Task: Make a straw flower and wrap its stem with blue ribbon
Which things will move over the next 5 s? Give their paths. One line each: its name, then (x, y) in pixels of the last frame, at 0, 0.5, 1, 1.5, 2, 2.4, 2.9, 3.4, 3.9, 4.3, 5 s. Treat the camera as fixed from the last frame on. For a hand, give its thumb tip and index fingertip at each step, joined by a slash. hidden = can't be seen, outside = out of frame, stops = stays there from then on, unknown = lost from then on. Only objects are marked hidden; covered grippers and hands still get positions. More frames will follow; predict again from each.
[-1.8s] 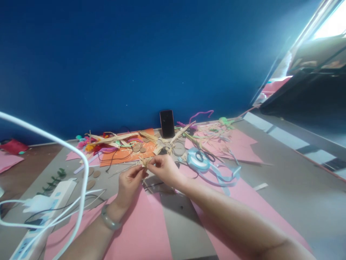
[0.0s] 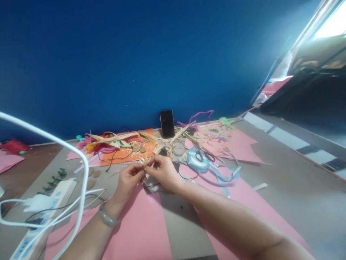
left hand: (147, 169)/(144, 169) (147, 169)/(145, 169) (148, 171)/(144, 172) (147, 171)/(144, 171) (145, 170)/(143, 172) (146, 170)/(142, 173) (147, 174)/(143, 177) (147, 173)/(142, 177) (148, 175)/(143, 179) (148, 176)/(144, 178) (145, 173)/(141, 176)
right hand: (147, 168)/(148, 169) (147, 167)/(148, 168) (150, 158)/(150, 165) (147, 160)/(150, 166) (148, 160)/(149, 166) (146, 162)/(149, 165) (149, 161)/(151, 163) (150, 155)/(153, 160) (145, 167)/(146, 169) (150, 165)/(150, 168) (157, 158)/(159, 160)

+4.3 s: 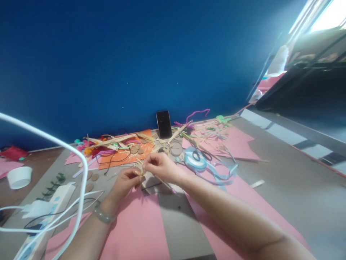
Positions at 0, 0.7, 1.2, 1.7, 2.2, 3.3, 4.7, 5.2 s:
straw flower on a thin stick: (142, 170) (139, 170) (138, 169) (129, 164) (130, 163) stops
black hot glue gun: hidden hidden (159, 159) (156, 143) (147, 155) stops
left hand: (144, 178)/(140, 180) (141, 175)/(138, 177) (138, 172)/(135, 177) (131, 172)/(132, 172) (130, 172)/(132, 173) (131, 171)/(131, 174) stops
right hand: (145, 166)/(146, 170) (152, 160)/(155, 162) (171, 164)/(166, 157) (158, 151)/(158, 148) (152, 164)/(154, 166) stops

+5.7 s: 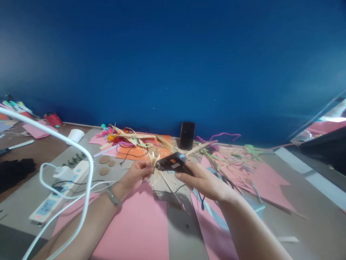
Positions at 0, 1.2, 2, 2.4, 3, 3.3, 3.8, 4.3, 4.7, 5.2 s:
straw flower on a thin stick: (154, 162) (159, 167) (162, 170) (161, 171) (160, 172) (159, 172) (160, 173) (160, 170) stops
black hot glue gun: (173, 162) hidden hidden hidden hidden (173, 177) stops
left hand: (155, 169)/(149, 173) (161, 174)/(152, 177) (163, 179)/(157, 180) (161, 180)/(156, 180) (162, 180)/(155, 180) (162, 179)/(156, 180) (161, 178)/(157, 178) (160, 174)/(159, 175) stops
right hand: (176, 172)/(175, 172) (168, 172)/(167, 173) (168, 174)/(168, 179) (168, 174)/(166, 179) (168, 175)/(166, 180) (168, 177)/(162, 179) (161, 177)/(162, 177) (161, 172)/(162, 175) stops

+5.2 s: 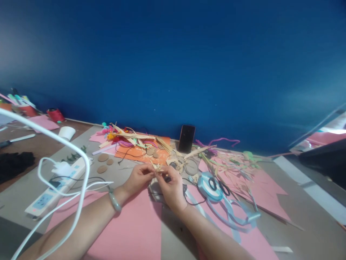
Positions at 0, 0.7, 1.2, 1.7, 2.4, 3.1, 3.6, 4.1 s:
straw flower on a thin stick: (157, 170) (159, 168) (162, 164) (160, 166) (160, 166) (160, 167) stops
left hand: (156, 174)/(155, 175) (157, 174)/(157, 171) (163, 168)/(161, 163) (158, 170)/(158, 170) (157, 169)/(157, 168) (158, 171)/(158, 169) (158, 171)/(159, 168) (158, 171)/(158, 171)
right hand: (157, 172)/(159, 175) (159, 170)/(159, 173) (165, 168)/(165, 168) (163, 170)/(160, 169) (163, 170)/(162, 169) (163, 169)/(163, 172) stops

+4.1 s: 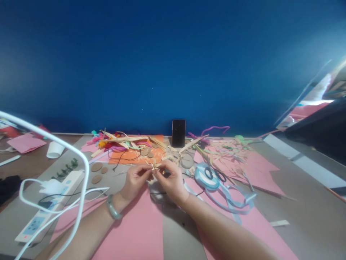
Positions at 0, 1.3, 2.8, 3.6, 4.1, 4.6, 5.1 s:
straw flower on a thin stick: (154, 168) (154, 169) (155, 170) (158, 175) (163, 185) (162, 187) (163, 191)
left hand: (152, 171)/(152, 170) (154, 171)/(153, 174) (154, 172)/(153, 175) (159, 179)/(158, 182) (162, 190)/(164, 191) (163, 190)/(163, 194) (165, 197)/(165, 199)
right hand: (155, 169)/(157, 172) (160, 163)/(160, 171) (161, 161)/(161, 165) (160, 165)/(158, 162) (156, 177)/(160, 180) (163, 191)/(159, 185) (158, 189)/(158, 192)

